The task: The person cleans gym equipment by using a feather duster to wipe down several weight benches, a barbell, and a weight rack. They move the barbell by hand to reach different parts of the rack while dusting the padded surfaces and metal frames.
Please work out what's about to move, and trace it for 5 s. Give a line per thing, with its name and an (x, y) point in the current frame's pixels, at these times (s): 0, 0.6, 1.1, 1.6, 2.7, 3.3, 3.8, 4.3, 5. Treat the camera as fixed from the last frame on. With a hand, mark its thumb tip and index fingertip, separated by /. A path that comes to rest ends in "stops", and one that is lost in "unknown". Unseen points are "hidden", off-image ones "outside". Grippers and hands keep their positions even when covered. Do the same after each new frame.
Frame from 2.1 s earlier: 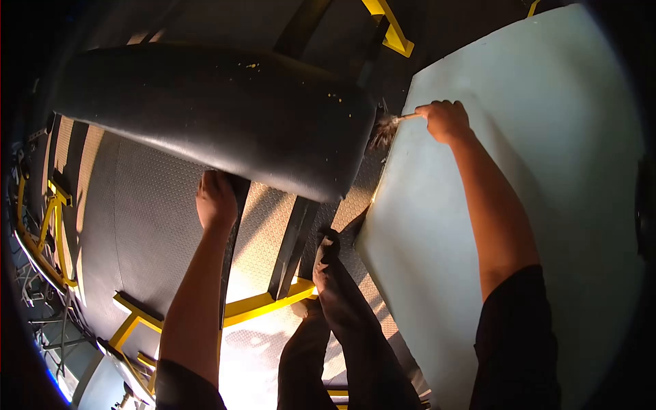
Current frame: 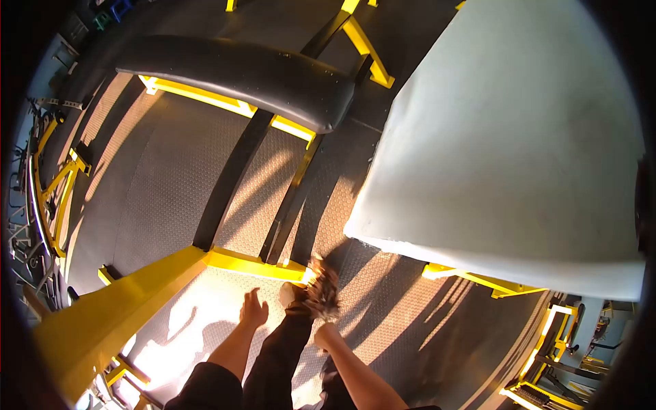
brown feather duster: (323, 289) (334, 379) (169, 392) (146, 276) (88, 164) (87, 78) (115, 39) (154, 16) outside
left hand: (266, 303)/(256, 288) outside outside (64, 363)/(51, 338) (40, 182)/(45, 177) (57, 130)/(58, 125) (72, 79)/(75, 78) (119, 19)/(123, 15) outside
right hand: (319, 340)/(321, 335) outside/(356, 403) outside (189, 345)/(192, 341) (80, 206)/(89, 208) (87, 83)/(92, 85) (103, 52)/(106, 56) (131, 34)/(134, 39) outside

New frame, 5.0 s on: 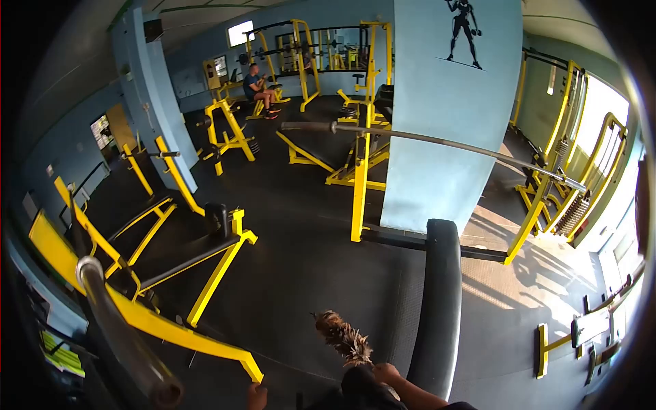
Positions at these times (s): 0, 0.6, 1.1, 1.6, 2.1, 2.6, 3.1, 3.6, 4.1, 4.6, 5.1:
brown feather duster: (345, 340) (328, 219) (333, 137) (295, 155) (310, 155) (333, 167) (364, 153) (425, 148) (411, 183) (354, 186) (350, 187)
steel barbell: (456, 146) (456, 146) (456, 146) (456, 146) (368, 118) (376, 120) (404, 117) (419, 131) (414, 135) (402, 127) (384, 117)
left hand: (265, 389)/(256, 384) (241, 303)/(233, 298) (262, 238)/(257, 235) (278, 137)/(277, 135) (286, 124)/(288, 123) (288, 125)/(289, 124) (333, 125)/(335, 120) (343, 129)/(340, 127) stops
right hand: (372, 372)/(375, 373) (348, 260)/(351, 266) (336, 178)/(338, 172) (313, 184)/(315, 178) (311, 184)/(316, 181) (333, 193)/(335, 192) (364, 184)/(368, 186) (414, 184)/(415, 188) (384, 207)/(378, 212) (349, 214)/(348, 220) (335, 215)/(334, 219)

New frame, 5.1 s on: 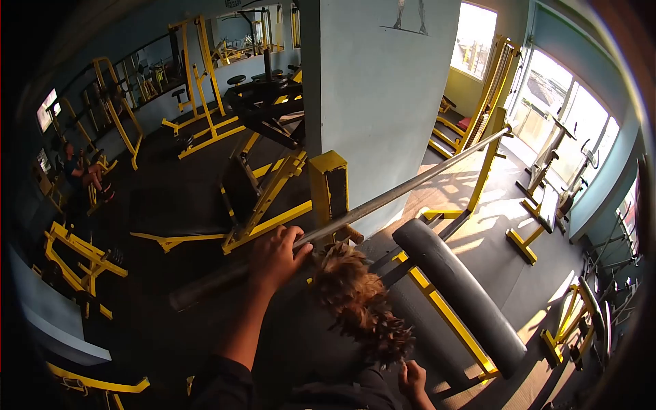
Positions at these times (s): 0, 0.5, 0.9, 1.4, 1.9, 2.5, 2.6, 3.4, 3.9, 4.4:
brown feather duster: (362, 305) (335, 214) (380, 231) (361, 254) (355, 297) (322, 300) (315, 315) (337, 273) (335, 331) (331, 336)
steel barbell: (410, 184) (420, 180) (427, 176) (413, 181) (399, 183) (391, 189) (391, 189) (398, 184) (381, 192) (381, 208)
left hand: (312, 247)/(299, 234) (306, 251)/(295, 237) (306, 250)/(296, 239) (308, 249)/(299, 237) (311, 262)/(306, 230) (300, 265)/(314, 237) (301, 266)/(315, 242) (299, 262)/(306, 252) stops
right hand: (403, 364)/(404, 367) (421, 317)/(409, 289) (387, 346)/(395, 324) (355, 355)/(365, 336) (370, 371)/(370, 366) (298, 357)/(297, 356) (310, 371)/(307, 372) (307, 337)/(294, 340) (314, 347)/(304, 349) (309, 358)/(305, 360)

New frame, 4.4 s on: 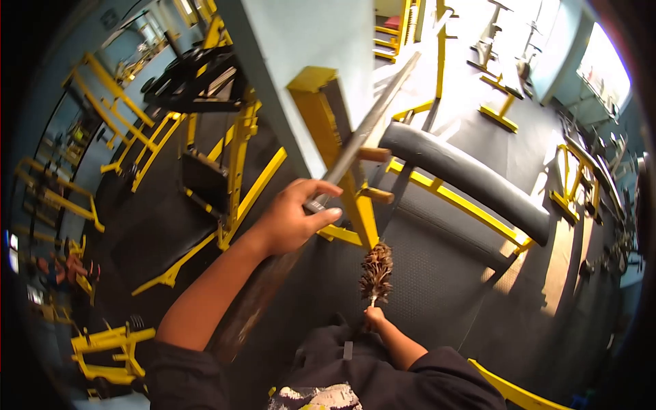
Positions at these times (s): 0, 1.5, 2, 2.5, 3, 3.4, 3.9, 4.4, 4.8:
brown feather duster: (376, 275) (342, 194) (326, 226) (330, 230) (320, 221) (334, 218) (349, 199) (373, 209) (396, 189)
steel barbell: (374, 118) (393, 96) stops
left hand: (334, 215)/(333, 195) (258, 158)/(267, 138) (325, 111)/(322, 84) (297, 165)/(306, 146) (268, 207)/(273, 202) (276, 223)/(281, 218) (283, 210)/(289, 206) (292, 189)/(299, 186) (301, 193)/(307, 188)
right hand: (367, 308)/(365, 313) (290, 251)/(290, 259) (260, 251)/(262, 252) (308, 232)/(298, 225) (309, 241)/(309, 241) (314, 242)/(319, 242) (308, 220)/(316, 220) (328, 225)/(328, 226) (367, 212)/(368, 216)

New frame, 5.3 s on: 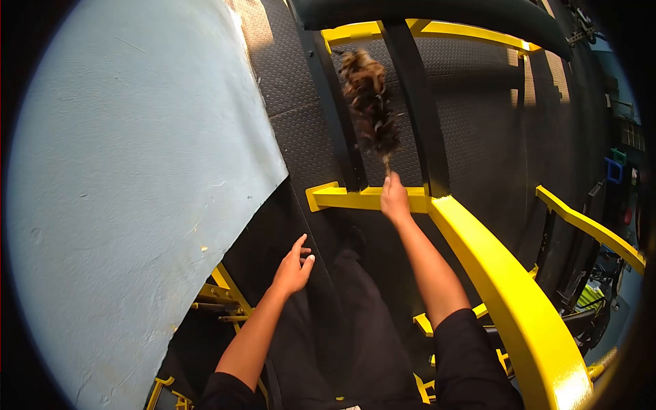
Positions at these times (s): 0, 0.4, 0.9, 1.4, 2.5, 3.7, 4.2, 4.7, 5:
brown feather duster: (371, 106) (351, 121) (340, 108) (348, 211) (406, 398) (516, 370) (536, 352) (575, 304) (633, 232)
left hand: (312, 258)/(304, 236) (306, 250)/(297, 232) (307, 249)/(295, 234) (297, 271)/(287, 259) (303, 371)/(305, 354) (495, 353)/(503, 339) (524, 320)/(526, 306) (598, 290)/(600, 274) (634, 260)/(635, 243)
right hand: (384, 178)/(386, 177) (350, 178)/(351, 179) (376, 180)/(377, 177) (398, 258)/(399, 255) outside (465, 399)/(469, 394) (505, 386)/(503, 383) (552, 340)/(551, 337) (611, 275)/(608, 274)

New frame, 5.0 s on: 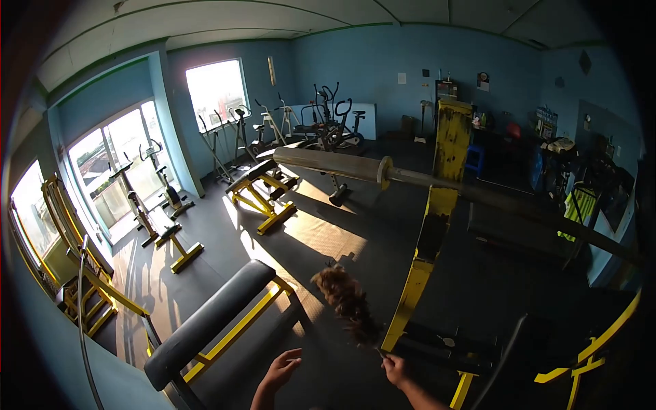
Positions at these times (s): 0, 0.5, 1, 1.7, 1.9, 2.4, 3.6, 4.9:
brown feather duster: (350, 307) (376, 208) (313, 211) (336, 197) (359, 202) (434, 226) (470, 260) hidden
left hand: (300, 361)/(296, 348) (279, 250)/(277, 226) (274, 164)/(275, 143) (266, 157)/(286, 147) (280, 156)/(286, 143) (310, 175)/(308, 154) (435, 224)/(439, 184) (584, 245)/(589, 223)
right hand: (385, 360)/(383, 363) (348, 286)/(349, 279) (317, 276)/(322, 268) (324, 285)/(332, 275) (329, 297)/(335, 293) (361, 315)/(373, 310) (437, 380)/(453, 369) unknown

